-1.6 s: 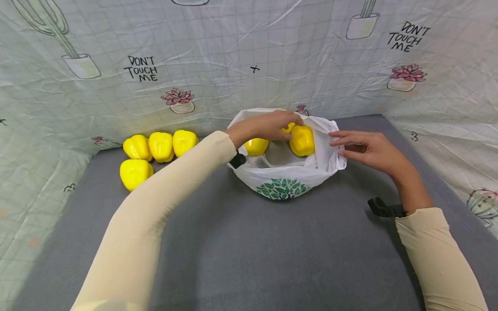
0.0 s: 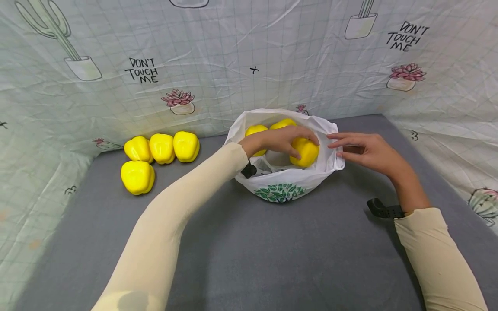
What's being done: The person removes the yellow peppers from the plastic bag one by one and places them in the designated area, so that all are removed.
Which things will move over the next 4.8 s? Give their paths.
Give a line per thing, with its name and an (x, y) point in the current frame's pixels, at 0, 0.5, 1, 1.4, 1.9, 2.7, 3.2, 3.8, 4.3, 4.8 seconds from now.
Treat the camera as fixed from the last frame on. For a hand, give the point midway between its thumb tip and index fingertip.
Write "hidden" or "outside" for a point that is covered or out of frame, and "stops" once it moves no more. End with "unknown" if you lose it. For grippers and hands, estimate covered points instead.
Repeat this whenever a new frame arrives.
yellow bell pepper: (305, 153) (307, 155) (303, 152) (297, 141) (288, 141) (276, 141) (260, 145) (241, 150) (225, 157) (206, 158)
left hand: (309, 151) (309, 159) (308, 149) (301, 139) (291, 139) (279, 136) (263, 141) (243, 144) (226, 150) (208, 151)

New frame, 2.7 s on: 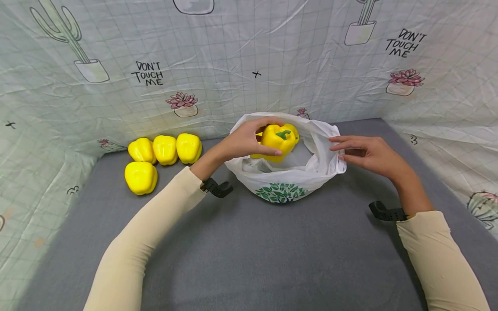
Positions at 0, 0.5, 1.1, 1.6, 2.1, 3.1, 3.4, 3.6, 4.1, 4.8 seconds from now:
yellow bell pepper: (277, 143) (262, 147) (243, 151) (226, 158) (208, 158) (178, 162) (173, 162) (171, 162) (166, 163) (158, 162)
left hand: (281, 138) (264, 143) (245, 145) (229, 151) (210, 151) (180, 155) (174, 154) (172, 154) (167, 153) (163, 155)

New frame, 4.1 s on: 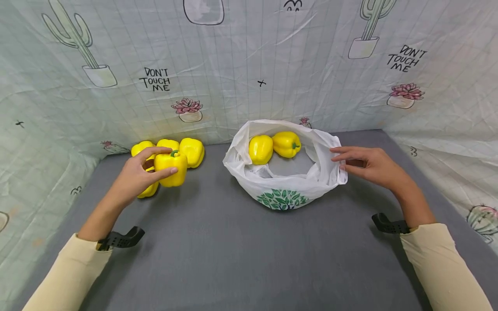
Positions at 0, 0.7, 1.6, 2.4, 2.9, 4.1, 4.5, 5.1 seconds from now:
left hand: (171, 159) (167, 160) (168, 170) (171, 174) (167, 174) (182, 157) (202, 149) (246, 139)

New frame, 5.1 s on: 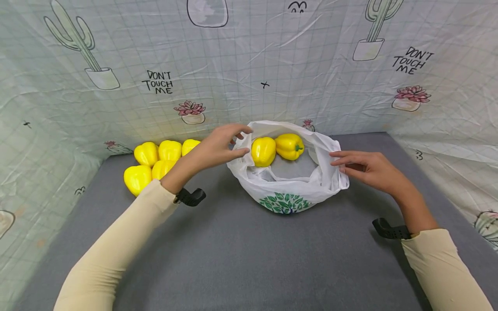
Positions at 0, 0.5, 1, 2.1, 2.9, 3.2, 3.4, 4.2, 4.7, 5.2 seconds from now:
yellow bell pepper: (264, 152) (264, 152) (264, 152) (273, 155) (271, 155) (273, 154) (274, 153) (275, 150) (269, 149) (265, 152)
left hand: (249, 142) (269, 142) (268, 147) (280, 153) (279, 155) (283, 154) (284, 154) (283, 148) (277, 146) (271, 149)

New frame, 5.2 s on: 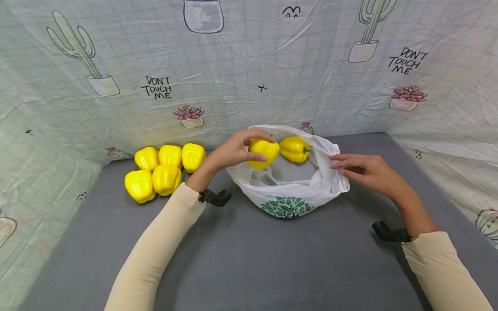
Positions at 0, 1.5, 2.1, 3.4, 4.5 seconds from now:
yellow bell pepper: (263, 154) (207, 162) (197, 168) (192, 168) (188, 173)
left hand: (269, 151) (209, 154) (200, 161) (194, 168) (189, 172)

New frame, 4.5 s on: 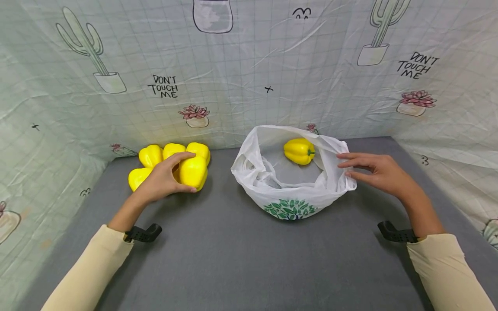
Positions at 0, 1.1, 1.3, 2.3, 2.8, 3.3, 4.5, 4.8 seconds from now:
left hand: (193, 173) (194, 175) (193, 175) (194, 175) (200, 163) (225, 146) (297, 148) (302, 148)

